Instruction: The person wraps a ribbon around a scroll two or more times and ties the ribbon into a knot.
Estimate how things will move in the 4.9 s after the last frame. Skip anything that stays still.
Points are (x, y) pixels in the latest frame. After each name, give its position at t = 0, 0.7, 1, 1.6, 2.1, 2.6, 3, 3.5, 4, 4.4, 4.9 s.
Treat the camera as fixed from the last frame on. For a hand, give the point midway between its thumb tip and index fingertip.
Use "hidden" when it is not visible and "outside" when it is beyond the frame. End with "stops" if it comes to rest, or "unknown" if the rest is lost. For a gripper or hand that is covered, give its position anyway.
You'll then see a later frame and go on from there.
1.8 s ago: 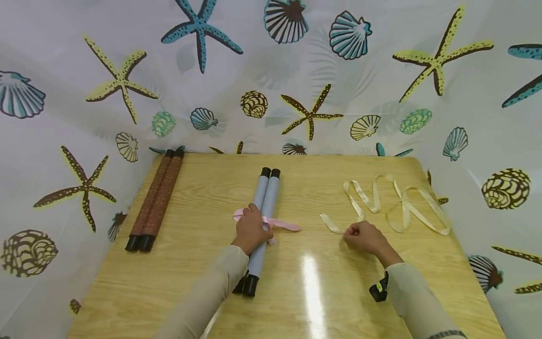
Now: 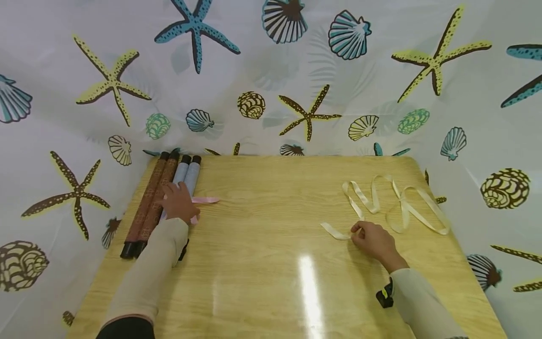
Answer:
cream ribbon: (387, 198) (387, 198) (389, 198) (378, 199) (363, 207) (335, 200) (316, 207) (303, 220) (303, 223) (302, 224) (307, 225)
left hand: (198, 194) (322, 228) (325, 230) (296, 233) (235, 237) (203, 248) (181, 268) (148, 276) (138, 236) (160, 193) (166, 192)
right hand: (350, 231) (369, 228) (403, 227) (387, 221) (390, 224) (395, 226) (390, 226) (389, 226) (392, 225) (393, 226) (396, 229)

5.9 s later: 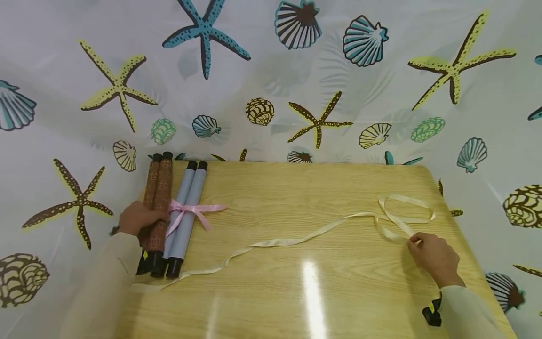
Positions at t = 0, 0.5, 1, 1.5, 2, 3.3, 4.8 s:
reddish-brown scroll: (157, 210) (215, 225) (289, 245) (295, 250) stops
cream ribbon: (315, 234) (313, 233) (321, 230) (322, 230) (322, 230) (319, 244) (299, 163)
left hand: (168, 217) (224, 229) (289, 245) (296, 247) (252, 247) (215, 176) (315, 112)
right hand: (404, 238) (399, 235) (398, 234) (394, 235) (399, 238) (418, 191) (308, 137)

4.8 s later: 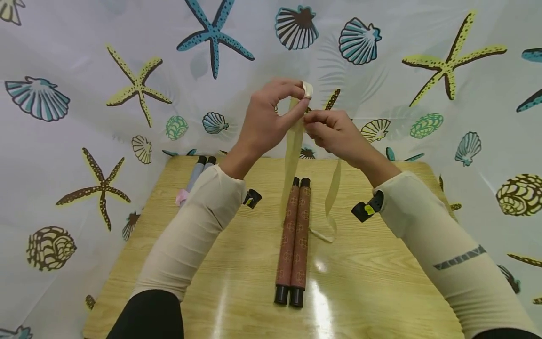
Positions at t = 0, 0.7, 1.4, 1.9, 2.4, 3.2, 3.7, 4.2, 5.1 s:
cream ribbon: (294, 151) (308, 152) (302, 138) (299, 169) (296, 203) (296, 222) stops
left hand: (307, 105) (298, 130) (286, 120) (218, 134) (176, 162) (144, 191) (194, 203) (280, 219) (274, 206)
right hand: (302, 129) (316, 135) (318, 138) (353, 170) (391, 202) (426, 234) (394, 239) (326, 234) (328, 233)

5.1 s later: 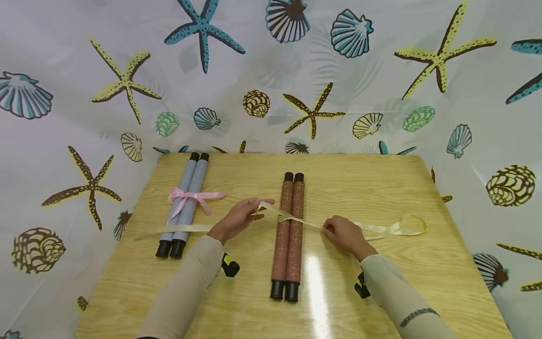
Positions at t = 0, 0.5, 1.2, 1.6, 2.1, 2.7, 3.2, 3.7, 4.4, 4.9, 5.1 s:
cream ribbon: (289, 218) (291, 218) (291, 218) (289, 218) (287, 217) (290, 218) (294, 209) (291, 207) (287, 207) (283, 210) (281, 210)
left hand: (268, 202) (270, 189) (268, 189) (263, 195) (263, 197) (291, 188) (284, 195) (259, 188) (213, 193) (169, 184) (226, 210)
right hand: (322, 227) (355, 221) (360, 193) (307, 159) (268, 166) (293, 190) (305, 196) (307, 189) (308, 182) (305, 182) (304, 181)

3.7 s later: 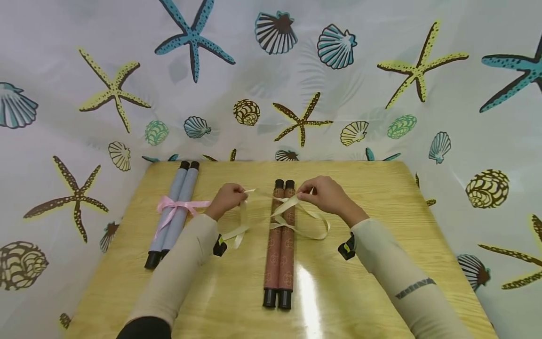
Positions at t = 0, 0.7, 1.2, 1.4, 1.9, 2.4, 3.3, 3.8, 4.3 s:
cream ribbon: (282, 213) (278, 213) (274, 216) (272, 216) (271, 223) (278, 226) stops
left hand: (250, 195) (205, 201) (160, 192) (218, 218) (349, 285) (286, 203) (270, 205) stops
right hand: (297, 195) (298, 188) (295, 188) (294, 187) (290, 189) (284, 196) (287, 227) (284, 233) (282, 241)

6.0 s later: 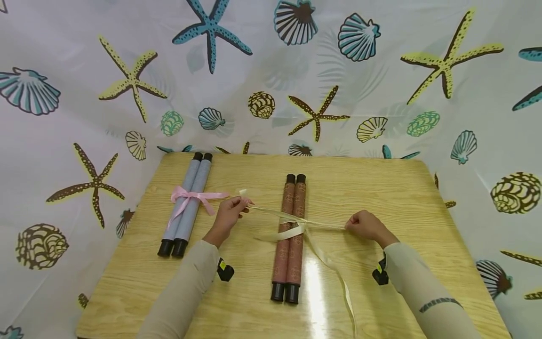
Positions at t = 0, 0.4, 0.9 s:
right hand: (344, 226) (351, 228) (356, 229)

